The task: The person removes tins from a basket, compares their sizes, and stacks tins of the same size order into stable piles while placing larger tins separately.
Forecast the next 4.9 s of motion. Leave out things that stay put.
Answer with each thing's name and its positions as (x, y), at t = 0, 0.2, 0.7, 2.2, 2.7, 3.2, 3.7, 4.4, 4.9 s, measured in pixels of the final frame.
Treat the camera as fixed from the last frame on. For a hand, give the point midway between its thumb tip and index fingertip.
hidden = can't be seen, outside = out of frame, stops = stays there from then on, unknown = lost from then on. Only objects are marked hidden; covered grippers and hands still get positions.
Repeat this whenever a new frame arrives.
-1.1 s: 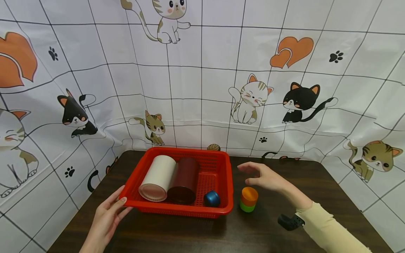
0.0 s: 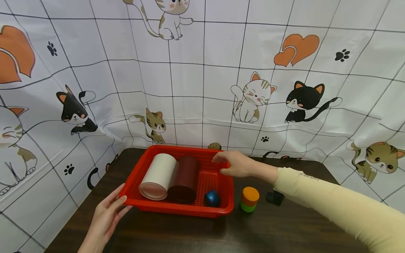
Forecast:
small blue tin: (213, 199) (213, 199) (213, 199) (213, 199) (213, 199) (209, 197) (210, 192) (209, 187) (210, 181)
right hand: (214, 167) (210, 169) (203, 173) (206, 192) (207, 198) (207, 198) (207, 194) (205, 189) (205, 180)

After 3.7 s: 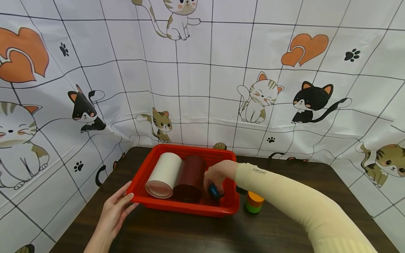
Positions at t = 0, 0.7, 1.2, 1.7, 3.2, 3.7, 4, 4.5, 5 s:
small blue tin: (215, 191) (214, 187) (215, 181) (215, 176) (215, 173) (215, 171) (216, 170) (219, 169) (225, 165)
right hand: (212, 193) (210, 189) (210, 180) (210, 176) (210, 174) (210, 170) (211, 170) (214, 169) (220, 164)

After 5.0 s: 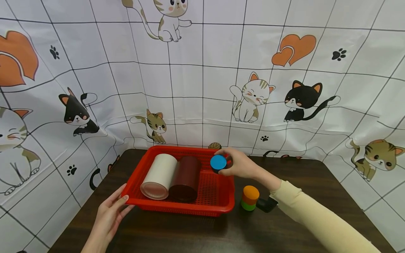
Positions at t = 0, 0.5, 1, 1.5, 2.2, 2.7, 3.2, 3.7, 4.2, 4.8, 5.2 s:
small blue tin: (218, 164) (230, 161) (241, 166) (249, 171) (253, 177) (254, 182) (252, 186) stops
right hand: (214, 164) (225, 161) (236, 166) (244, 170) (248, 174) (250, 179) (249, 182) (250, 184) stops

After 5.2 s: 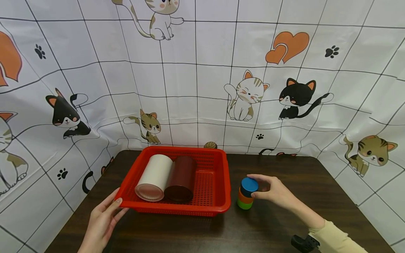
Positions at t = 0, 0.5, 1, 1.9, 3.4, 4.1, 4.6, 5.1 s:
right hand: (246, 185) (246, 184) (246, 184) (245, 184) (235, 167) (209, 159) (191, 168) (183, 171)

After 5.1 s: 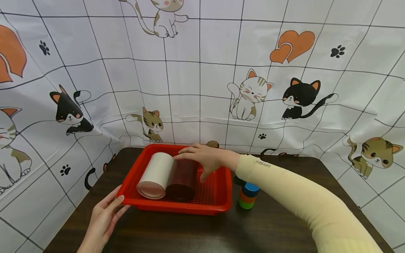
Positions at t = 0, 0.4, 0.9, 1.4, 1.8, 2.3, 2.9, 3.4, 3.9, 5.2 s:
large dark red tin: (182, 179) (182, 179) (182, 179) (182, 180) (182, 180) (187, 179) (188, 179) (188, 179) (188, 179) (187, 169)
right hand: (185, 170) (179, 176) (178, 184) (177, 189) (177, 191) (180, 189) (181, 188) (181, 188) (180, 188) (179, 165)

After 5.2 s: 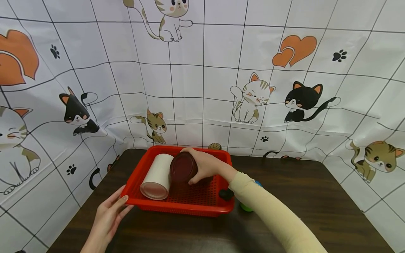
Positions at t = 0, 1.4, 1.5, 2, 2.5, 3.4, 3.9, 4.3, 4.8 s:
large dark red tin: (190, 170) (192, 162) (193, 161) (197, 159) (198, 160) (215, 156) (231, 152) (248, 152) (269, 152)
right hand: (182, 166) (189, 150) (189, 150) (194, 148) (196, 148) (213, 143) (231, 140) (250, 139) (274, 140)

